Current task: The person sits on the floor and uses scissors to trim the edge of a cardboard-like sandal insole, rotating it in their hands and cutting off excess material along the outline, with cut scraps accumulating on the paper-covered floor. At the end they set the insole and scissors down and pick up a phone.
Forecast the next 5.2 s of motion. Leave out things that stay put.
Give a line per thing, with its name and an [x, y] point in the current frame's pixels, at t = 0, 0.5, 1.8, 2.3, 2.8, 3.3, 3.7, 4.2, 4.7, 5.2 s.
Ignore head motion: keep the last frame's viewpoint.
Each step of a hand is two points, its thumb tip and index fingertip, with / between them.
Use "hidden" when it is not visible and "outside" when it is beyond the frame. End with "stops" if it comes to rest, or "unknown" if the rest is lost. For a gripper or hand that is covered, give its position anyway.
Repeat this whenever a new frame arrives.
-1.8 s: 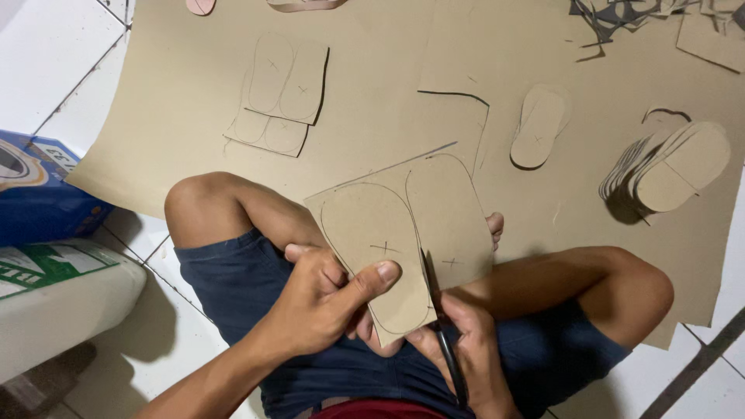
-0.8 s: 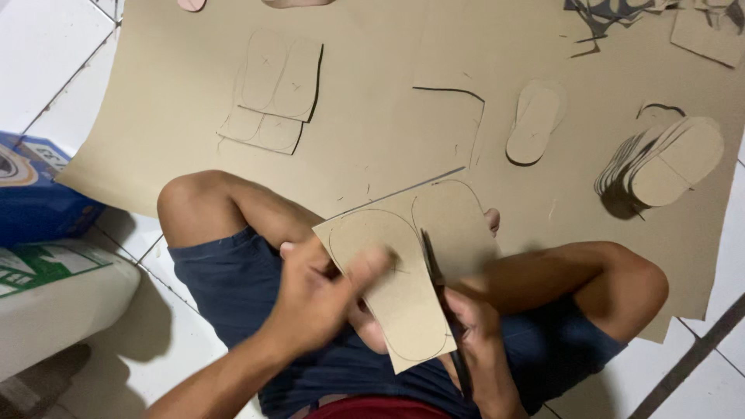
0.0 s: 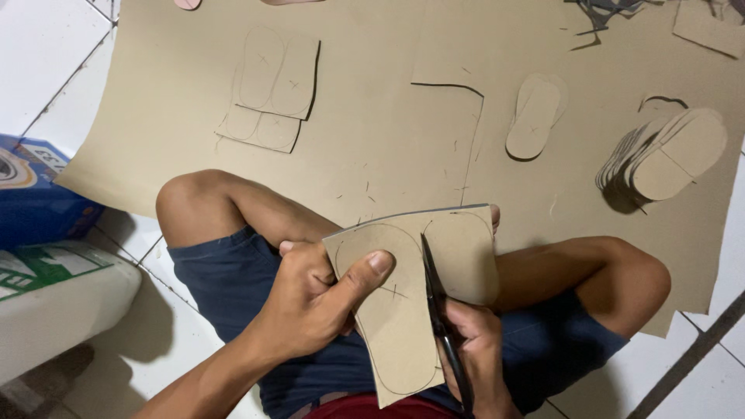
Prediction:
black-handled scissors: [442, 324] [440, 321] [440, 311] [440, 315] [441, 323] [436, 322] [431, 320] [427, 315] [428, 325] [432, 343]
tan insole with grey back: [389, 305] [387, 323] [349, 293] [353, 299] [343, 295] [334, 275] [333, 266] [344, 239] [359, 253] [370, 275]
tan insole with grey back: [461, 254] [467, 267] hidden hidden hidden hidden hidden [430, 233] stops
left hand: [382, 262]/[375, 299] [387, 277]/[394, 291] [397, 291]/[395, 285] [406, 270]/[449, 229] [392, 283]/[405, 279] [383, 278]/[400, 281] [382, 284]/[391, 281] [359, 251]/[367, 241] [358, 252]/[368, 257] [373, 271]/[378, 278]
right hand: [423, 320]/[414, 308] [416, 333]/[409, 310] [416, 342]/[412, 321] [425, 343]/[414, 305] [429, 355]/[416, 314] [427, 357]/[415, 328] [426, 363]/[411, 329] [423, 373]/[410, 339] [419, 377]/[415, 343] [405, 375]/[416, 353]

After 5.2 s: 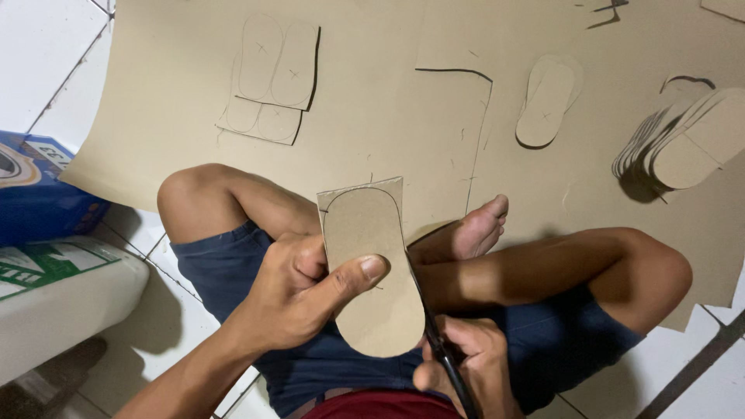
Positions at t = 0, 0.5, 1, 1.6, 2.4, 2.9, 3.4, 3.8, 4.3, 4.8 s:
black-handled scissors: [438, 338] [456, 360] [467, 381] [453, 349] [443, 326] [440, 331] [443, 314] [441, 307] [439, 316] [441, 321]
tan insole with grey back: [372, 270] [393, 297] [402, 314] [412, 339] [376, 343] [360, 351] [344, 295] [347, 286] [337, 291] [336, 281]
left hand: [375, 266]/[380, 273] [393, 290]/[405, 294] [388, 277]/[404, 276] [404, 302]/[422, 299] [396, 300]/[407, 314] [392, 312]/[367, 327] [381, 217]/[389, 245] [395, 266]/[409, 270] [389, 277]/[405, 283] [392, 285]/[406, 305]
right hand: [410, 371]/[422, 348] [412, 349]/[415, 311] [422, 339]/[421, 321] [425, 335]/[413, 309] [417, 347]/[408, 312] [418, 356]/[420, 333] [421, 345]/[416, 322] [427, 346]/[416, 291] [428, 359]/[417, 318] [437, 363]/[416, 320]

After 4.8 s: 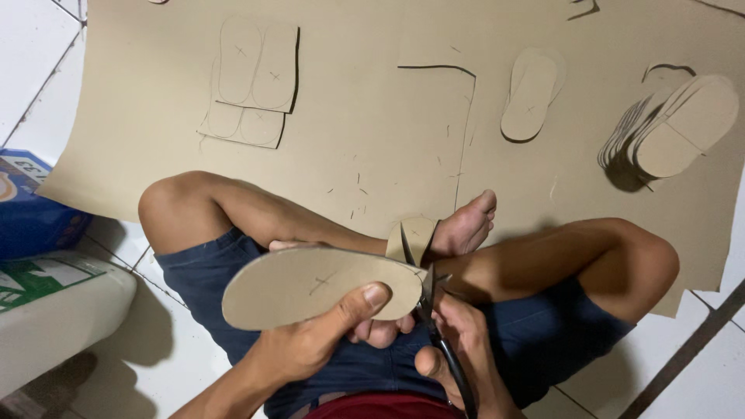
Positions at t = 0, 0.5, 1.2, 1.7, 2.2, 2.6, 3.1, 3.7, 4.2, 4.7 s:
black-handled scissors: [431, 321] [425, 318] [425, 322] [422, 329] [434, 305] [423, 325] [437, 299] [473, 285] [485, 285] [588, 165]
tan insole with grey back: [321, 287] [316, 260] [330, 251] [341, 251] [337, 256] [340, 257] [353, 259] [418, 255] [430, 243] [572, 108]
tan insole with grey back: [410, 237] [410, 237] [410, 237] [410, 237] [410, 237] [410, 237] [410, 237] [410, 237] [410, 237] [414, 269]
left hand: [378, 289]/[394, 309] [370, 283]/[376, 279] [371, 283]/[370, 287] [374, 283]/[374, 292] [374, 286]/[377, 290] [373, 285]/[373, 292] [388, 282]/[386, 292] [405, 274]/[418, 258] [412, 270]/[424, 253] [407, 223]/[400, 198]
right hand: [426, 365]/[407, 321] [425, 370]/[406, 328] [405, 366]/[416, 338] [397, 329]/[404, 323] [410, 320]/[411, 311] [395, 337]/[399, 324] [415, 310]/[415, 314] [432, 293]/[430, 295] [473, 289]/[447, 286] [555, 169]/[557, 175]

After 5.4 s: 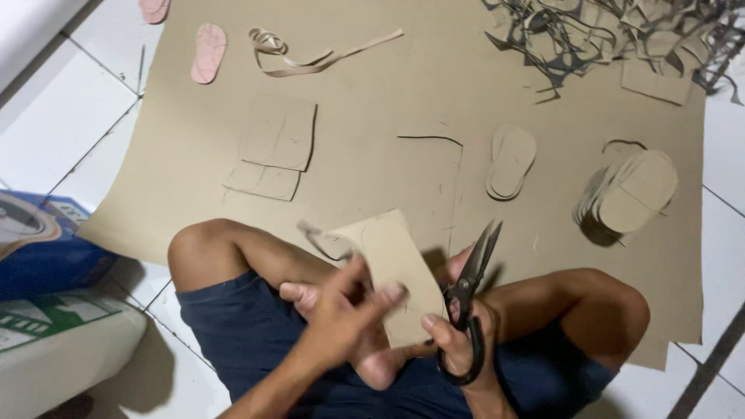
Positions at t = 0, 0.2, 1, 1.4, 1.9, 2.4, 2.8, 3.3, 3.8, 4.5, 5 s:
black-handled scissors: [464, 303] [442, 321] [435, 352] [433, 355] [431, 353] [427, 353] [424, 352] [432, 341] [429, 349] [428, 348] [424, 353]
tan insole with grey back: [396, 274] [373, 276] [393, 345] [388, 347] [382, 360] [362, 365] [349, 360] [340, 308] [334, 321] [332, 296] [331, 288]
left hand: [394, 290]/[399, 272] [362, 257]/[371, 236] [390, 297]/[395, 303] [387, 297]/[383, 324] [391, 307]/[362, 344] [390, 316]/[335, 342] [392, 321]/[324, 327] [380, 261]/[382, 263] [383, 308]/[390, 307] [379, 307]/[383, 322] [385, 315]/[390, 326]
right hand: [427, 317]/[427, 295] [428, 340]/[427, 349] [411, 323]/[418, 277] [408, 362]/[406, 343] [418, 377]/[407, 350] [408, 374]/[399, 347] [407, 377]/[409, 356] [414, 371]/[413, 359] [421, 373]/[405, 336] [427, 384]/[405, 348] [422, 394]/[410, 363]

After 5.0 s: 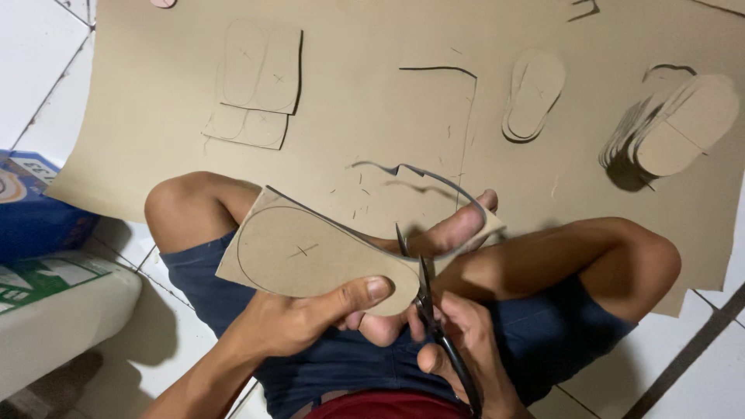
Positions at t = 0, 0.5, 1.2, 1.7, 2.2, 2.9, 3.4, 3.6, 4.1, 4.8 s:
black-handled scissors: [428, 314] [424, 317] [430, 322] [434, 327] [449, 339] [460, 356] [449, 336] [441, 326] [439, 319] [430, 324]
tan insole with grey back: [319, 256] [324, 238] [352, 228] [364, 241] [384, 273] [399, 306] [398, 323] [387, 323] [379, 331] [343, 338]
left hand: [384, 281]/[390, 292] [370, 284]/[374, 277] [353, 256]/[369, 252] [358, 257]/[376, 254] [377, 283]/[391, 288] [385, 285]/[405, 278] [385, 291]/[405, 285] [377, 283]/[399, 285] [380, 296]/[400, 295] [367, 293]/[380, 295]
right hand: [426, 360]/[414, 322] [428, 375]/[405, 325] [416, 372]/[410, 330] [422, 368]/[415, 330] [413, 338]/[412, 308] [433, 320]/[430, 312] [421, 332]/[418, 319] [419, 339]/[417, 324] [414, 340]/[405, 313] [411, 361]/[413, 339]

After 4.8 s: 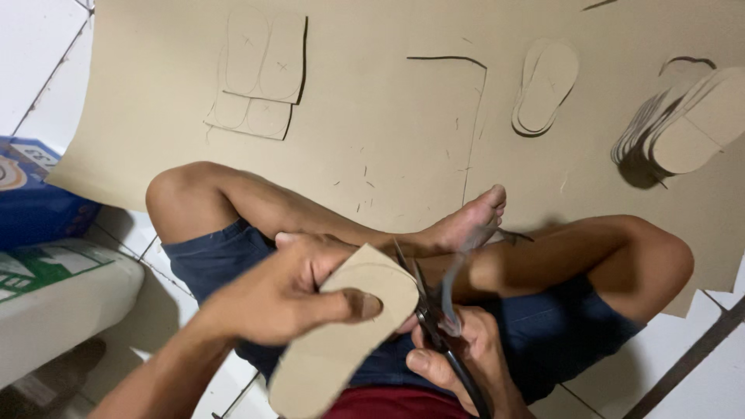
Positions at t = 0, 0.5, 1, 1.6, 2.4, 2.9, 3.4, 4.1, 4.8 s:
black-handled scissors: [431, 321] [429, 311] [433, 317] [433, 320] [426, 318] [431, 325] [467, 288] [476, 270] [452, 276]
tan insole with grey back: [342, 335] [336, 288] [328, 287] [328, 278] [330, 272] [334, 263] [394, 274] [413, 243] [379, 234]
left hand: [367, 291]/[381, 293] [372, 269]/[384, 245] [375, 279]/[394, 281] [377, 281]/[385, 285] [368, 295]/[374, 293] [355, 291]/[369, 291] [396, 291]/[408, 262] [406, 256]/[417, 238] [368, 245]/[379, 219]
right hand: [411, 358]/[414, 336] [418, 350]/[411, 310] [431, 362]/[413, 317] [435, 363]/[420, 329] [417, 373]/[417, 333] [419, 377]/[432, 348] [427, 316]/[417, 283] [457, 275]/[450, 279] [438, 293]/[431, 287]

